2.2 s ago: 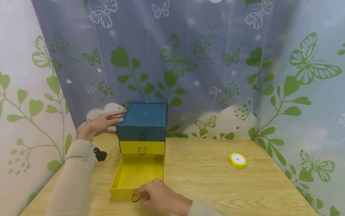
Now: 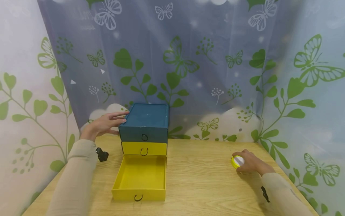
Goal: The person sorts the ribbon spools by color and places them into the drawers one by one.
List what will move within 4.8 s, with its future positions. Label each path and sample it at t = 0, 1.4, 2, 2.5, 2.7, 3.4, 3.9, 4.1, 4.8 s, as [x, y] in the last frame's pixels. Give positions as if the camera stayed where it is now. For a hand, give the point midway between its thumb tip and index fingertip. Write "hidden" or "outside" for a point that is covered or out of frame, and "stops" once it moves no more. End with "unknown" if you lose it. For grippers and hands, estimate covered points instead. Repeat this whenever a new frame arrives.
yellow ribbon spool: [238, 161] [218, 157] [208, 158] [197, 158] [192, 159] [176, 161] [168, 164] [165, 165] [151, 169]
right hand: [232, 161] [212, 157] [204, 158] [193, 158] [188, 159] [174, 162] [167, 164] [164, 166] [150, 170]

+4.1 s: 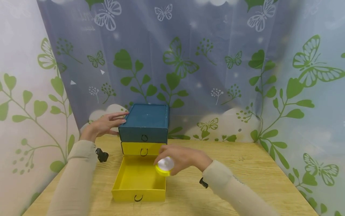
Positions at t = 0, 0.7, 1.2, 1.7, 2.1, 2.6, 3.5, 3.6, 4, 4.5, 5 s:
yellow ribbon spool: [164, 166] [150, 169] [142, 171] [135, 172] [136, 174] stops
right hand: [164, 166] [150, 170] [143, 172] [138, 173] [137, 175] [135, 176] [135, 176] [135, 176] [139, 173] [142, 176] [143, 184]

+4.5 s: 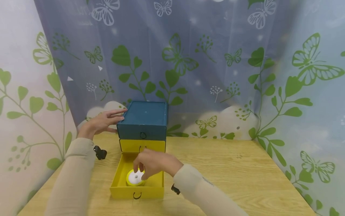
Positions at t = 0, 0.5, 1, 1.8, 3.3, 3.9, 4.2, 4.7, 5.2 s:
yellow drawer with black loop handle: [139, 176] [139, 176] [139, 176] [139, 175] [141, 169] [141, 166] [141, 164] [142, 161] [142, 159]
right hand: [140, 173] [141, 181] [141, 194] [140, 196] [142, 184] [141, 181] [142, 176] [144, 169] [146, 163]

